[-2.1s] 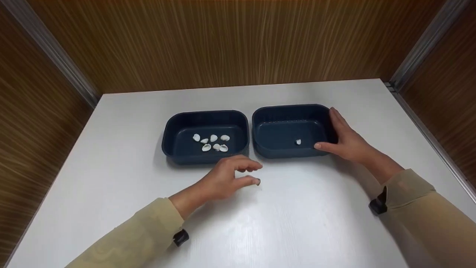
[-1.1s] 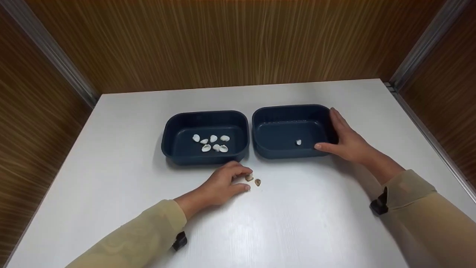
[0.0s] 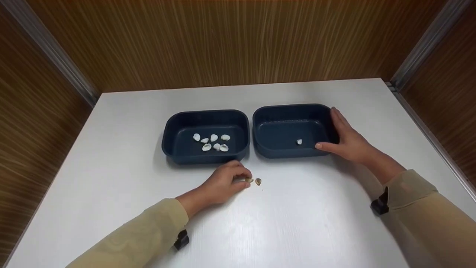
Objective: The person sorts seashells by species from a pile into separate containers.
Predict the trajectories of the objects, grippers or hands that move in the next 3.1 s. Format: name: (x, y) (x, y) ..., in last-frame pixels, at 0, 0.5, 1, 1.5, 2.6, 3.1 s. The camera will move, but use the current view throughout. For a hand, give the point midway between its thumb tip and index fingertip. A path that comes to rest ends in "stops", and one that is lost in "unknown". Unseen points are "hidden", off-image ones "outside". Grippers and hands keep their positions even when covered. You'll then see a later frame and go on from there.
small tan seashell: (249, 180) (249, 180) (249, 181) (249, 181) (261, 155) (276, 129)
left hand: (254, 179) (254, 180) (253, 180) (252, 181) (265, 154) (279, 127)

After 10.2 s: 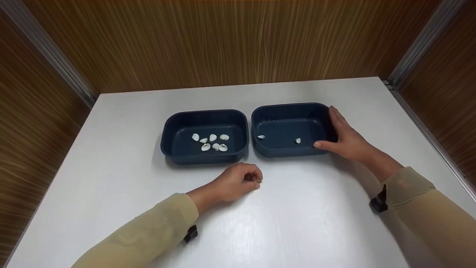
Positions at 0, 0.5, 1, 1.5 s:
small brown seashell: (259, 181) (261, 176) (266, 164) (268, 139)
left hand: (263, 182) (266, 175) (271, 164) (273, 138)

